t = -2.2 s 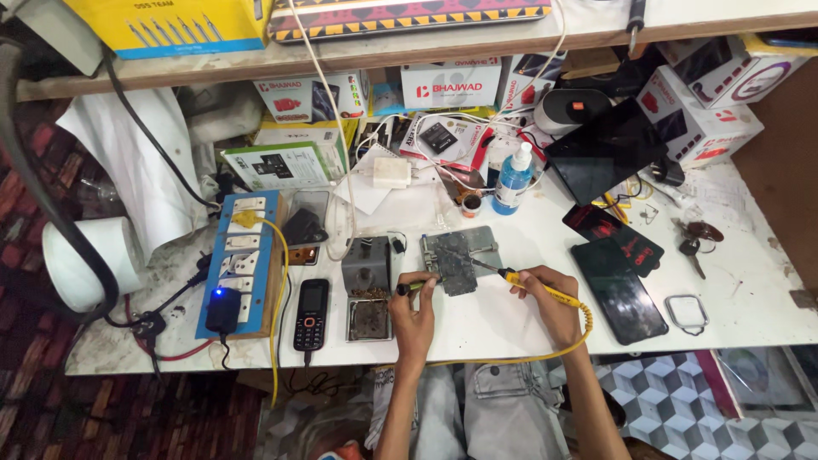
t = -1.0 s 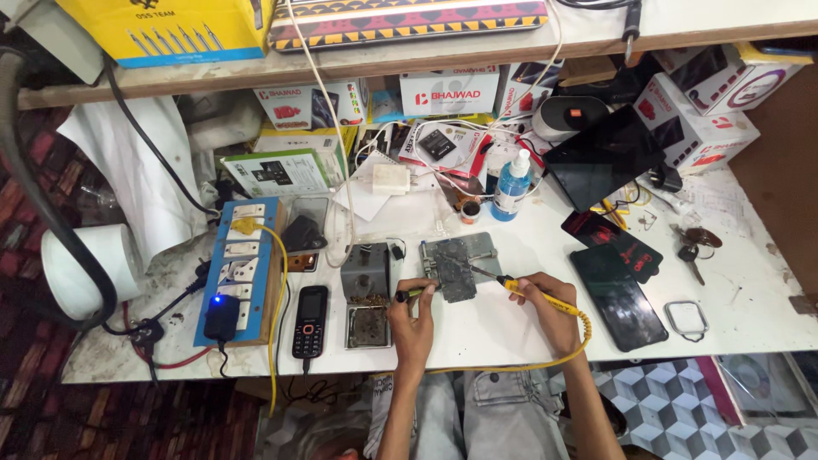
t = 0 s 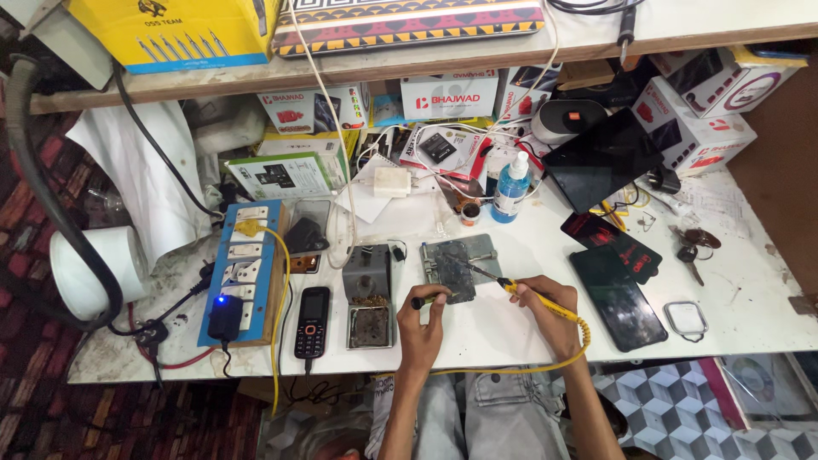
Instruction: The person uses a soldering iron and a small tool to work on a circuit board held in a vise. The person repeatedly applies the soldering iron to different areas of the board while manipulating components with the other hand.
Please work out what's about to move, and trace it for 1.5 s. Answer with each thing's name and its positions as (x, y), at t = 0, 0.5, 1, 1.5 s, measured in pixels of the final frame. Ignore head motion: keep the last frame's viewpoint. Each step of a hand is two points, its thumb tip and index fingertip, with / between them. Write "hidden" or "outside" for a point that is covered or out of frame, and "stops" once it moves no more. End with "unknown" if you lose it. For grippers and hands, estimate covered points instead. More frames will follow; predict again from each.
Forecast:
yellow soldering iron: (511, 289) (508, 294) (490, 313) (485, 313)
small green and black screwdriver: (426, 300) (427, 304) (470, 337) (482, 344)
left hand: (443, 294)/(443, 292) (440, 298)/(445, 296) (482, 335)/(484, 320) (493, 350)/(494, 323)
right hand: (520, 288)/(514, 286) (510, 298)/(514, 288) (481, 322)/(492, 305) (486, 341)/(485, 307)

